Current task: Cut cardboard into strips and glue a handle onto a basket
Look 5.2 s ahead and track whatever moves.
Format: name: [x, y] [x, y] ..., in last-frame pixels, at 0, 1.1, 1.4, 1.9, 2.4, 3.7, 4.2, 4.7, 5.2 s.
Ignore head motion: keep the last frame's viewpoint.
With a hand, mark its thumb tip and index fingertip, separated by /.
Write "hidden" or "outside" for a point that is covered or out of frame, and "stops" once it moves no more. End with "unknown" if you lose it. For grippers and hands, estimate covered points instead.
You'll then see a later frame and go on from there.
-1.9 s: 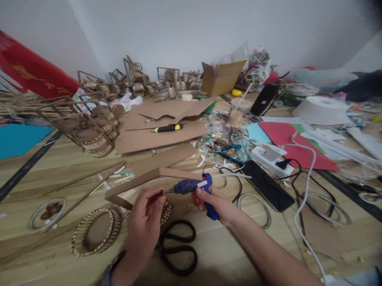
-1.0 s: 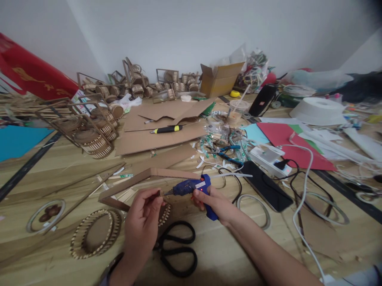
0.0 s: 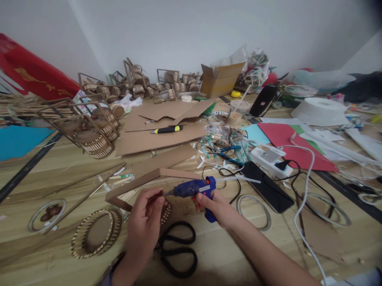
blue hot glue gun: [199, 189] [198, 188] [198, 188] [197, 186] [198, 171] [184, 175] stops
cardboard handle strip: [149, 176] [143, 174] [143, 174] [147, 175] [155, 175] [149, 184] [150, 184] stops
left hand: [161, 194]/[161, 192] [160, 194]/[158, 191] [160, 194]/[157, 191] [160, 195]/[158, 193] [162, 196]/[164, 192] [164, 197]/[169, 193] stops
right hand: [196, 194]/[195, 202] [193, 193]/[197, 201] [192, 193]/[197, 200] [191, 189]/[195, 198] [196, 196]/[190, 179] [176, 197]/[171, 198] [173, 197]/[167, 196] stops

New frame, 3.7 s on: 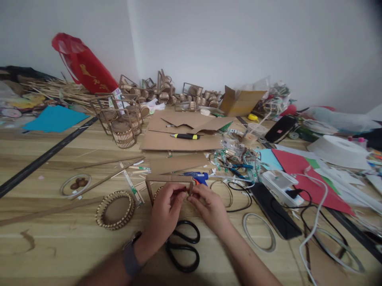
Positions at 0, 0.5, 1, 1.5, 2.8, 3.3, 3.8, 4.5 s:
cardboard handle strip: [169, 178] [170, 178] [172, 178] [172, 178] [172, 177] [172, 176] [172, 174] [177, 170]
left hand: [182, 192]/[186, 190] [182, 192]/[187, 189] [183, 192]/[187, 190] [183, 191]/[188, 190] [183, 192]/[188, 191] [183, 193]/[189, 189] [187, 191]/[192, 189] [189, 192]/[196, 191]

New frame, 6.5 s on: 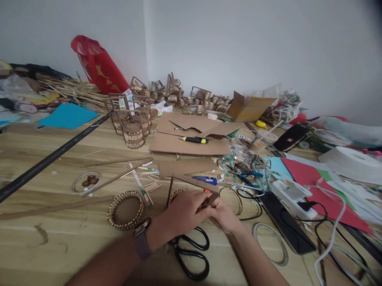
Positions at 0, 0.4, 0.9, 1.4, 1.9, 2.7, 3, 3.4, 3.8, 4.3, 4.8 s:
left hand: [210, 209]/[206, 209] [205, 205]/[204, 209] [205, 204]/[208, 206] [207, 202]/[207, 208] [206, 202]/[205, 209] [206, 202]/[208, 207] [208, 201]/[212, 203] [207, 203]/[210, 209] [202, 203]/[207, 194] [153, 200]/[153, 203] [123, 221]/[128, 221]
right hand: [198, 210]/[196, 211] [201, 207]/[199, 210] [199, 205]/[196, 208] [200, 204]/[201, 213] [201, 204]/[201, 214] [201, 205]/[199, 213] [201, 205]/[198, 209] [201, 206]/[198, 211] [201, 203]/[199, 208] [215, 194]/[202, 195] [210, 196]/[202, 201]

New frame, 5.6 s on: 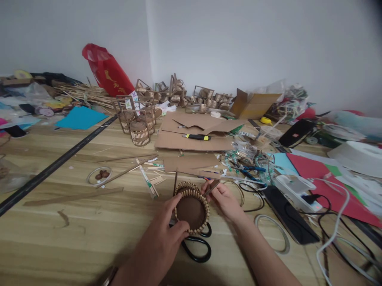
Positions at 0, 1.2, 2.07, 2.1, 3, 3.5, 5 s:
round woven basket: [187, 191] [187, 191] [180, 197] [180, 197] [182, 196] [184, 196] [186, 194]
round woven basket: [192, 211] [188, 192] [187, 186] stops
left hand: [179, 227]/[185, 232] [169, 199]/[173, 183] [174, 188]/[177, 182] [173, 188]/[177, 181] [176, 193]/[173, 177] [187, 205]/[178, 167] [179, 184]/[182, 173]
right hand: [209, 185]/[202, 192] [200, 214]/[197, 205] [189, 200]/[190, 204] [189, 200]/[190, 204] [208, 190]/[207, 188] [202, 185]/[197, 183] [206, 184]/[203, 184]

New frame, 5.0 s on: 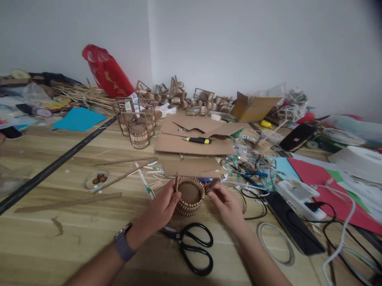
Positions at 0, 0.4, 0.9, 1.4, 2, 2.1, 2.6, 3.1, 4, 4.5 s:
cardboard handle strip: [198, 175] [198, 175] [199, 174] [201, 175] [202, 175] [202, 175] [204, 176] [207, 175] [202, 159] [181, 130]
round woven basket: [189, 206] [189, 206] [189, 208] [190, 210] [191, 210] [191, 210] [191, 212] [190, 209] [188, 201] [172, 165]
round woven basket: [190, 193] [190, 194] [189, 193] [190, 196] [190, 196] [190, 196] [193, 199] [191, 197] [188, 185] [172, 152]
left hand: [180, 191]/[183, 179] [179, 189]/[184, 179] [170, 175]/[179, 168] [180, 167]/[188, 169] [181, 167]/[189, 171] [180, 167]/[188, 171] [206, 179]/[204, 170] [205, 176]/[205, 177] [197, 159]/[201, 159] [177, 127]/[181, 127]
right hand: [208, 191]/[205, 190] [207, 191]/[205, 192] [221, 180]/[213, 172] [217, 182]/[208, 176] [217, 180]/[210, 176] [217, 180]/[209, 175] [213, 190]/[209, 187] [207, 194]/[207, 196] [213, 187]/[212, 177] [207, 192]/[203, 189]

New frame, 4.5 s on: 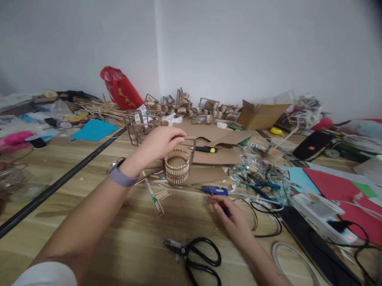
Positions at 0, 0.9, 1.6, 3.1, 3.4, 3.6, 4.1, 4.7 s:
cardboard handle strip: [186, 141] [158, 121] [164, 133] [161, 137] stops
round woven basket: [177, 175] [152, 162] [158, 167] [162, 164] stops
round woven basket: [177, 162] [151, 149] [157, 156] [161, 155] stops
wide cardboard strip: [202, 175] [202, 175] [202, 175] [197, 175] [194, 171] [192, 177] [183, 190] [175, 185]
black scissors: [195, 261] [195, 261] [195, 261] [195, 261] [195, 261] [195, 261] [195, 261] [196, 250]
left hand: [182, 138]/[186, 138] [152, 121]/[156, 120] [160, 132]/[163, 131] [183, 186]/[185, 172] [183, 183]/[182, 168] [177, 193]/[176, 177] [161, 215]/[160, 198] [155, 213]/[151, 198]
right hand: [213, 204]/[209, 201] [152, 179]/[152, 172] [187, 165]/[188, 159] unknown

